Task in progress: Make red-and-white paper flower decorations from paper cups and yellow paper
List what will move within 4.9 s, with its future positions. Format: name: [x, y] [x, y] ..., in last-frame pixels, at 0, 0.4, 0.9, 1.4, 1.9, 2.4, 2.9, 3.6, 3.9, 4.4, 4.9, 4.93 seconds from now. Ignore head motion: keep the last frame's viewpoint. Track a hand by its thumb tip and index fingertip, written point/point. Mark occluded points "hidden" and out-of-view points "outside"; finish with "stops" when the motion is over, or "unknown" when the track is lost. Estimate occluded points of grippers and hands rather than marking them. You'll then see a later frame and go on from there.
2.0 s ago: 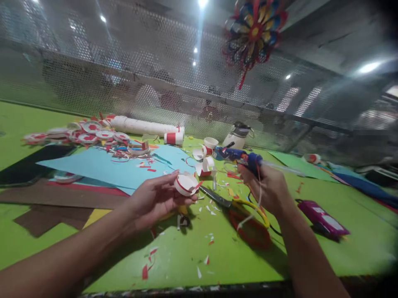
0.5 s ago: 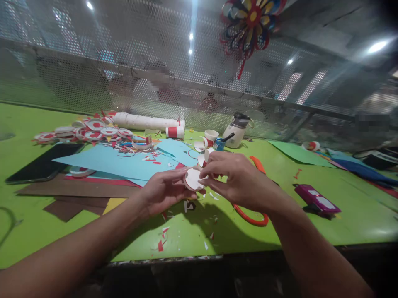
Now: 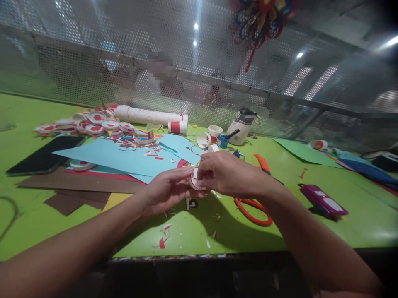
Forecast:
right hand: [201, 181]/[204, 186] [207, 175]/[206, 179] [209, 173]/[201, 172] [208, 161]/[206, 161] [209, 167]/[206, 165] [208, 169]/[201, 157] [211, 170]/[199, 159] [216, 160]/[210, 152] [211, 168]/[214, 173] [210, 172]/[209, 174] [205, 171]/[207, 179] [205, 171]/[206, 178]

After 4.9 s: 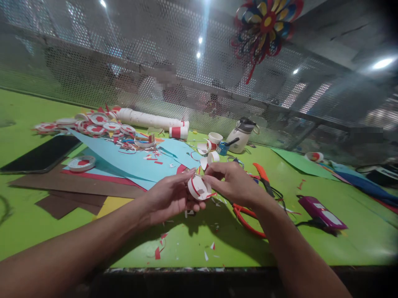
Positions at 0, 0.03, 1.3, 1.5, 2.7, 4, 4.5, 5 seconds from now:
red-and-white paper cup base: [199, 188] [199, 188] [202, 179] [203, 174] [199, 166] [194, 168] stops
blue hot glue gun: [238, 163] [238, 163] hidden hidden hidden [236, 169] [253, 155] [235, 173]
left hand: [195, 173]/[207, 182] [195, 172]/[207, 182] [191, 168]/[205, 177] [195, 172]/[205, 166] [192, 167]/[197, 160] [187, 166]/[194, 158] [186, 165]/[194, 160] [189, 167]/[195, 160]
right hand: [206, 178]/[207, 186] [206, 178]/[206, 186] [207, 174]/[206, 172] [207, 172]/[207, 169] [231, 175]/[232, 179] [244, 179]/[240, 174] [247, 169]/[240, 173] [234, 187]/[228, 183]

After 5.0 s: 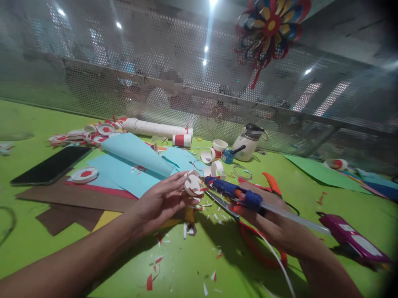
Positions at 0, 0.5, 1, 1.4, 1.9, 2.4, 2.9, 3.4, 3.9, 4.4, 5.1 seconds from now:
red-and-white paper cup base: [193, 185] [194, 186] [195, 186] [195, 187] [195, 187] [195, 187] [195, 186] [195, 187] [194, 185] [193, 181] [182, 174]
blue hot glue gun: [236, 193] [232, 192] [233, 192] [233, 192] [233, 191] [232, 191] [234, 192] [232, 192] [240, 186] [258, 171] hidden
left hand: [187, 181]/[194, 173] [188, 183]/[194, 175] [189, 184]/[196, 177] [189, 183]/[195, 176] [189, 183]/[195, 176] [190, 184]/[195, 176] [188, 183]/[192, 174] [188, 183]/[193, 175] [188, 183]/[193, 175] [183, 178]/[191, 171] [174, 169]/[181, 165]
right hand: [238, 206]/[230, 201] [234, 206]/[225, 200] [235, 204]/[232, 208] [236, 204]/[233, 210] [234, 204]/[232, 210] [234, 204]/[234, 212] [236, 205]/[233, 210] [235, 205]/[235, 212] [241, 198]/[241, 207] [254, 178]/[255, 174] [236, 170]/[234, 171]

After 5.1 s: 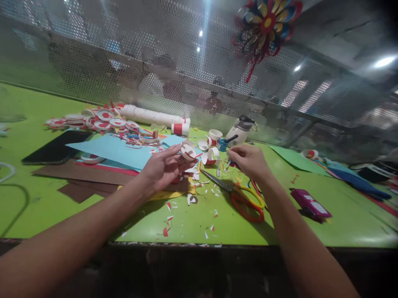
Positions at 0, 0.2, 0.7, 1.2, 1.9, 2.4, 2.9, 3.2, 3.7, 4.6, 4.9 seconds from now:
red-and-white paper cup base: [189, 152] [190, 152] [202, 171] [205, 175] [201, 174] [200, 174] [198, 172] [200, 169] [201, 170] [201, 171] [201, 173]
left hand: [183, 148]/[188, 145] [182, 147]/[189, 146] [197, 165]/[207, 162] [198, 167]/[211, 169] [199, 168]/[207, 165] [199, 168]/[207, 167] [196, 164]/[204, 164] [195, 162]/[206, 161] [196, 163]/[208, 162] [197, 165]/[207, 163] [197, 166]/[207, 166]
right hand: [232, 152]/[229, 154] [215, 153]/[215, 157] [219, 165]/[214, 167] [217, 174]/[212, 177] [205, 178]/[206, 184] [206, 179]/[209, 186] [203, 177]/[207, 183] [211, 168]/[210, 173] [209, 168]/[206, 171] [209, 166]/[204, 173] [205, 166]/[200, 167]

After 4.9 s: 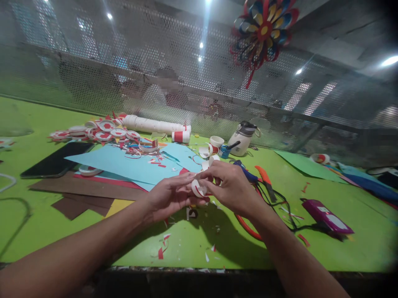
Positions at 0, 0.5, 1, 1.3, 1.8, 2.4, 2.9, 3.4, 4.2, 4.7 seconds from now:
right hand: [204, 179]/[198, 180] [205, 178]/[207, 183] [212, 175]/[214, 171] [214, 176]/[211, 167] [220, 166]/[218, 162] [216, 172]/[214, 170] [219, 172]/[214, 171] [214, 183]/[206, 163] [213, 189]/[202, 163] [214, 190]/[201, 166]

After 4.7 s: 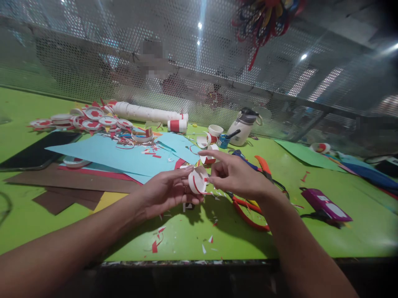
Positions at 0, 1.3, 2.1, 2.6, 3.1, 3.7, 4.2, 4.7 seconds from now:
red-and-white paper cup base: [198, 181] [198, 183] [197, 179] [198, 180] [192, 170] [145, 141] [144, 133] [143, 139]
left hand: [194, 170]/[205, 175] [196, 172]/[207, 172] [194, 170]/[205, 169] [194, 171]/[205, 170] [188, 165]/[199, 163] [156, 144]/[152, 141] [150, 133]/[147, 127] [148, 136]/[147, 134]
right hand: [211, 181]/[197, 155] [208, 176]/[199, 156] [209, 176]/[209, 179] [208, 177]/[211, 180] [215, 162]/[215, 166] [219, 155]/[217, 160] [218, 154]/[217, 161] [213, 158]/[210, 162]

